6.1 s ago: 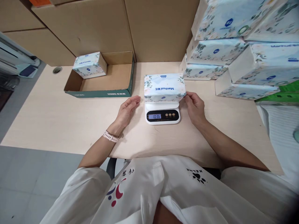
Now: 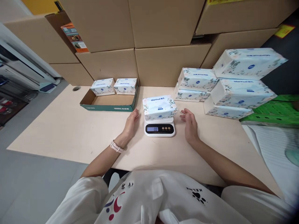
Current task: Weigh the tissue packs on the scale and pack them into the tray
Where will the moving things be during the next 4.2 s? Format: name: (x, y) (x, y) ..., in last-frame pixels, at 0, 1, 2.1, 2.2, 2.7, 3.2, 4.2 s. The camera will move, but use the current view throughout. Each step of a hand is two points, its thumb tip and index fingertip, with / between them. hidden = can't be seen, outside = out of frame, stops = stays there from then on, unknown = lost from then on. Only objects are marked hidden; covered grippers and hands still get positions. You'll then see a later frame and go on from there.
white floral tissue pack: (159, 107) (159, 107) (159, 107) (159, 107) (159, 107) (159, 107) (153, 103)
left hand: (137, 110)/(139, 107) (133, 112)/(137, 111) (134, 113)/(137, 111) (135, 113)/(137, 111) (135, 113)/(137, 111) (135, 113)/(137, 111) (143, 111)/(144, 101)
right hand: (187, 112)/(183, 107) (188, 111)/(181, 110) (188, 112)/(180, 111) (188, 112)/(179, 111) (188, 112)/(179, 112) (188, 112)/(179, 111) (164, 106)/(162, 103)

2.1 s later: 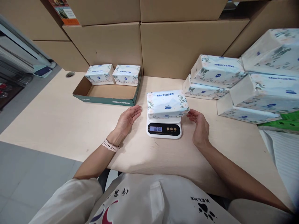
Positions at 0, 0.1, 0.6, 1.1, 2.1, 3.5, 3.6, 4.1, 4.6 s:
white floral tissue pack: (167, 104) (167, 104) (167, 104) (167, 104) (160, 100) (97, 87) stops
white floral tissue pack: (218, 71) (218, 71) (218, 71) (218, 71) (218, 71) (217, 71) (214, 70) (201, 71) (165, 103)
left hand: (135, 109)/(139, 107) (136, 109)/(139, 107) (136, 109)/(139, 107) (136, 110)/(139, 107) (147, 111)/(148, 96) (211, 53)/(198, 50) unknown
right hand: (200, 113)/(188, 110) (201, 113)/(188, 110) (200, 113)/(188, 111) (200, 113)/(188, 110) (172, 104)/(169, 99) (232, 82)/(234, 78) (231, 83)/(231, 78) (213, 84)/(205, 81) (188, 115)/(182, 107)

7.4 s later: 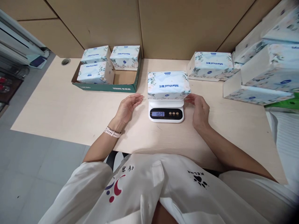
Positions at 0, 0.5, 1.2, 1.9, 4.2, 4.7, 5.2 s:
white floral tissue pack: (168, 85) (168, 85) (168, 85) (166, 85) (116, 74) stops
white floral tissue pack: (274, 68) (274, 68) (274, 68) (274, 68) (177, 84) (169, 87) (169, 87)
left hand: (136, 97)/(139, 96) (136, 98)/(139, 96) (137, 98)/(140, 96) (156, 95)/(149, 77) unknown
right hand: (197, 96)/(187, 96) (197, 96)/(187, 96) (196, 97)/(187, 95) (186, 92)/(188, 79) (198, 102)/(194, 82) (207, 92)/(194, 85) (203, 93)/(193, 87)

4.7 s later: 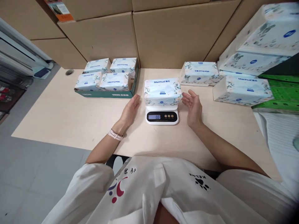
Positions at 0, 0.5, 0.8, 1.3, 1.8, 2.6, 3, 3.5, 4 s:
white floral tissue pack: (163, 91) (163, 91) (163, 91) (163, 91) (163, 91) (163, 91) (163, 91) (163, 91) (152, 80)
left hand: (134, 97)/(140, 93) (132, 99)/(138, 98) (130, 99)/(136, 98) stops
right hand: (197, 95)/(186, 90) (193, 96)/(185, 92) (189, 96)/(183, 93) (186, 97)/(181, 95) (186, 97)/(181, 96) (186, 98)/(180, 97) (185, 98)/(180, 97) (190, 101)/(187, 89) (165, 99)/(166, 81)

